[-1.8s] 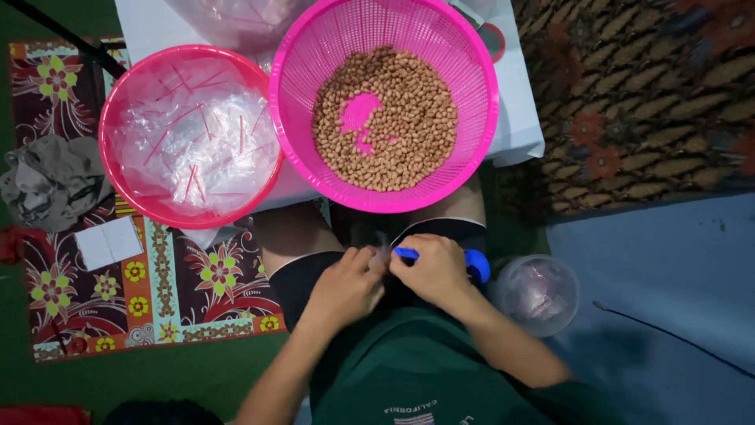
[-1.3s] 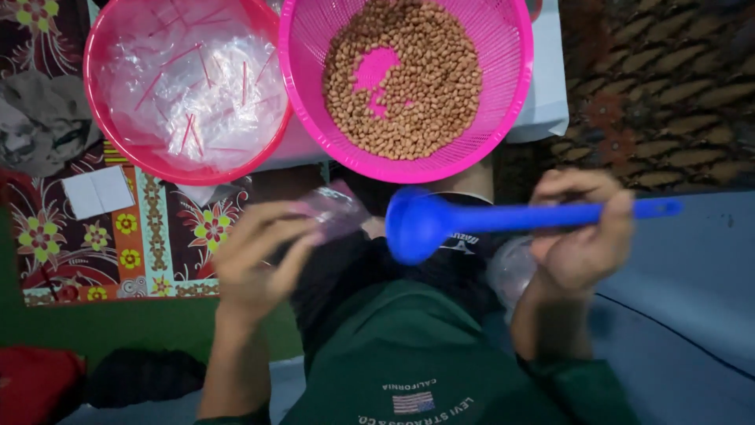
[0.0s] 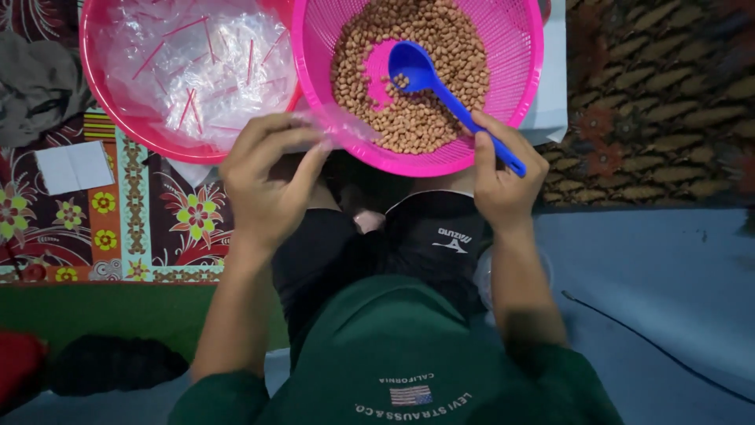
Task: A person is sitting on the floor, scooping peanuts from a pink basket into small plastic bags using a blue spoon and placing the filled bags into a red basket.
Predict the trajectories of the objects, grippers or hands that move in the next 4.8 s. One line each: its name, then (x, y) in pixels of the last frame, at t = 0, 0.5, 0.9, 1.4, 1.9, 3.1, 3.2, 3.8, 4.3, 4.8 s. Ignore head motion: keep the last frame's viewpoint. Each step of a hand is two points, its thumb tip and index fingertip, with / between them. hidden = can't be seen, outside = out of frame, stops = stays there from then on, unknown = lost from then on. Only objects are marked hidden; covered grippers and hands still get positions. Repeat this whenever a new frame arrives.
blue plastic spoon: (446, 98) (451, 99) (447, 101) (440, 116) (449, 109) (521, 208) (528, 218) (453, 217) (433, 212) (432, 208)
small clear zip bag: (340, 126) (351, 103) (352, 98) (346, 95) (356, 102) (359, 102) (364, 117) (397, 203) (387, 206) (385, 203)
left hand: (328, 138)/(323, 133) (354, 110)/(349, 108) (354, 106)/(351, 101) (345, 107)/(343, 98) (352, 116)/(350, 104) (378, 145)/(370, 131) (384, 161)/(379, 150) (382, 219)/(382, 206) (375, 213)/(378, 206) (373, 210)/(376, 203)
right hand: (479, 131)/(470, 119) (484, 131)/(475, 118) (472, 132)/(466, 121) (471, 145)/(470, 128) (483, 142)/(482, 124) (471, 234)/(475, 214) (464, 246)/(468, 227) (417, 215)/(413, 203) (401, 214)/(398, 201) (399, 210)/(398, 198)

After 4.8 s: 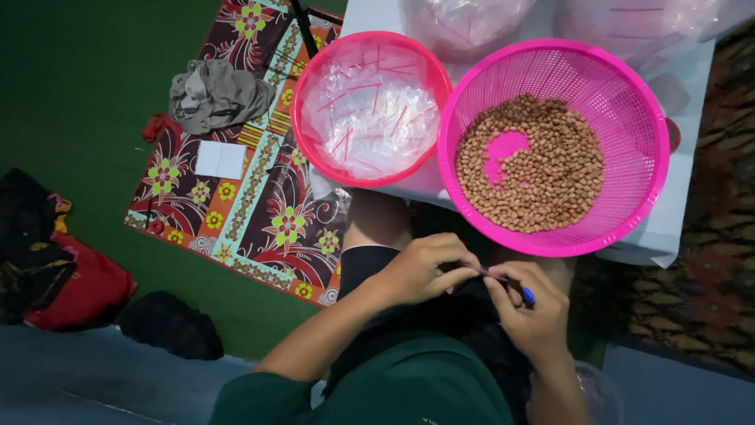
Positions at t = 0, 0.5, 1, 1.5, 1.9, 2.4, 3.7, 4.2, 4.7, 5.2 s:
blue plastic spoon: (523, 293) (504, 293) (557, 293) (534, 300) (525, 300) (511, 301) (493, 302) (488, 302) (491, 303) (508, 317)
small clear zip bag: (481, 273) (476, 276) (500, 257) hidden hidden hidden hidden hidden hidden hidden
small clear zip bag: hidden hidden hidden hidden hidden hidden (361, 85) (344, 76) (349, 98) (466, 280)
left hand: (470, 274)/(476, 269) (469, 282)/(473, 274) (481, 259)/(504, 243) (487, 30)/outside (388, 119)/(390, 102) (382, 131)/(382, 123) (351, 68)/(344, 61) (360, 83)/(351, 81) (382, 145)/(373, 133) (466, 272)/(463, 259)
right hand: (490, 283)/(493, 273) (484, 285)/(486, 276) (502, 293)/(521, 263) (501, 298)/(506, 283) (495, 299)/(499, 288) (485, 304)/(487, 288) (468, 306)/(470, 292) (464, 306)/(466, 293) (468, 301)/(474, 294) (486, 279)/(492, 276)

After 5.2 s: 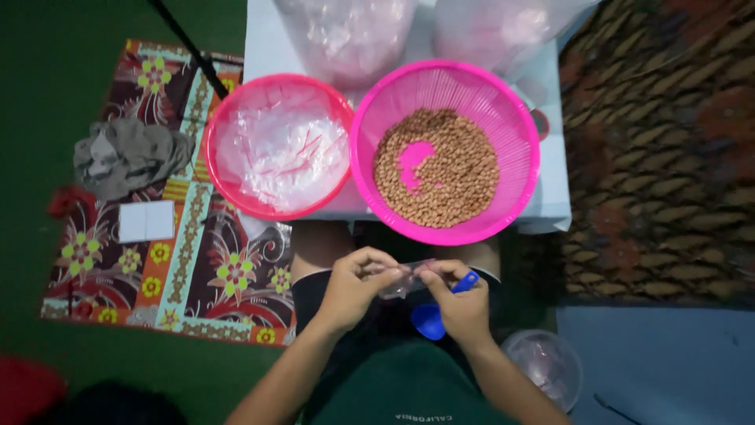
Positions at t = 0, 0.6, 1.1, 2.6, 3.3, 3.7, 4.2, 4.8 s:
blue plastic spoon: (446, 303) (499, 291) (457, 278) (504, 286) (454, 204) (455, 204) (474, 200) (452, 209)
small clear zip bag: (403, 281) (422, 289) (420, 285) (420, 263) (381, 167) (386, 171) (387, 176) (385, 170)
left hand: (402, 274)/(397, 264) (416, 296)/(422, 288) (417, 292)/(412, 294) (399, 283)/(409, 280) (370, 189)/(374, 174) (376, 189)/(377, 175) (380, 183)/(382, 180) (376, 180)/(378, 172)
right hand: (420, 275)/(425, 272) (432, 299)/(429, 289) (422, 292)/(428, 283) (532, 254)/(497, 251) (472, 231)/(470, 216) (484, 225)/(477, 213) (511, 223)/(504, 209) (474, 227)/(471, 214)

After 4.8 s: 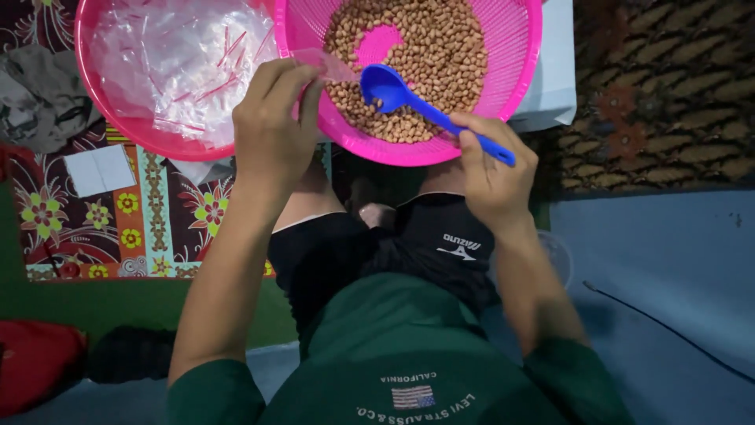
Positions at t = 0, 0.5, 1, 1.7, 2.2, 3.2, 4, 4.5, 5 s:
blue plastic spoon: (431, 113) (427, 115) (432, 116) (451, 102) (462, 95) (510, 151) (429, 223) (438, 220) (445, 205)
small clear zip bag: (326, 66) (326, 69) (327, 71) (326, 72) (327, 71) (341, 82) (376, 208) (389, 203) outside
left hand: (316, 84)/(315, 70) (317, 88)/(315, 72) (318, 88)/(317, 72) (319, 86)/(318, 73) (322, 85)/(322, 74) (338, 103)/(339, 84) (365, 224)/(368, 209) (380, 211)/(385, 212) outside
right hand: (462, 136)/(457, 118) (454, 138)/(451, 122) (469, 136)/(460, 119) (490, 129)/(482, 113) (498, 122)/(493, 104) (598, 286)/(583, 230) (388, 219)/(383, 208) (397, 202)/(397, 207) (415, 204)/(415, 192)

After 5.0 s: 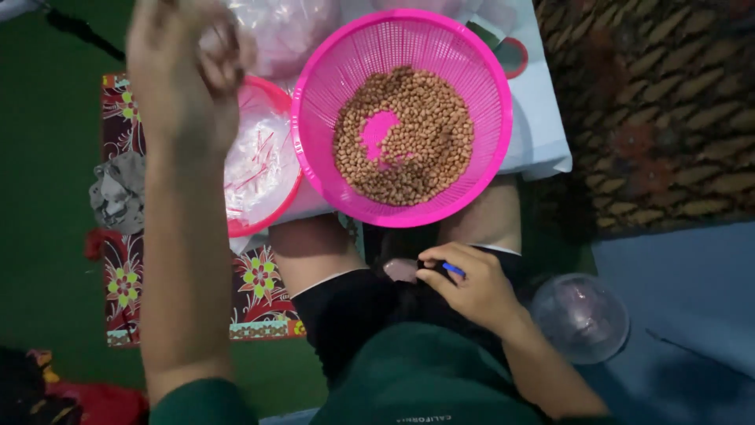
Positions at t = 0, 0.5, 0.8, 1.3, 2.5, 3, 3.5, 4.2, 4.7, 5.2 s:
blue plastic spoon: (448, 270) (454, 273) (442, 273) (440, 276) (435, 274) (479, 277) (409, 183) (413, 193) (444, 187) (426, 195)
small clear zip bag: hidden hidden hidden (259, 159) (397, 263) (374, 264) (313, 228) (319, 231) (316, 216) (313, 206)
left hand: (208, 12)/outside (278, 175)/(255, 144) (267, 176)/(264, 159) (266, 167)/(259, 160) (389, 290)/(400, 276) (361, 282)/(364, 273) (315, 248)/(307, 237) (319, 250)/(314, 237) (319, 234)/(312, 225) (323, 221)/(312, 216)
right hand: (421, 270)/(421, 259) (424, 277)/(424, 267) (408, 278)/(406, 268) (408, 280)/(408, 271) (412, 274)/(419, 272) (544, 229)/(490, 249) (428, 210)/(428, 192) (442, 213)/(437, 198) (481, 200)/(474, 188) (460, 213)/(453, 200)

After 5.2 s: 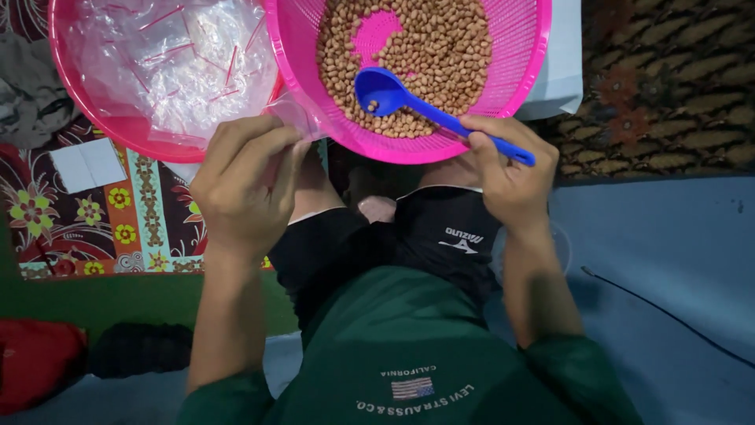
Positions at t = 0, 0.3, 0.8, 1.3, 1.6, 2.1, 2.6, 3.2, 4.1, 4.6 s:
blue plastic spoon: (434, 114) (436, 119) (438, 118) (431, 123) (441, 129) (466, 131) (506, 100) (453, 98) (460, 216) (437, 214)
small clear zip bag: (296, 118) (304, 121) (309, 124) (309, 122) (315, 126) (314, 123) (357, 82) (369, 73) (388, 209) (393, 208)
left hand: (308, 140)/(296, 132) (312, 142)/(302, 134) (314, 145)/(306, 134) (315, 142)/(308, 132) (318, 143)/(311, 133) (324, 141)/(318, 131) (359, 96)/(354, 75) (380, 90)/(346, 55) (402, 215)/(391, 194) (386, 216)/(393, 201)
right hand: (474, 138)/(467, 122) (474, 144)/(471, 126) (478, 136)/(472, 120) (466, 152)/(464, 132) (471, 153)/(471, 136) (514, 135)/(503, 125) (570, 126)/(562, 111) (492, 178)/(501, 165) (414, 201)/(415, 198) (404, 219)/(407, 202)

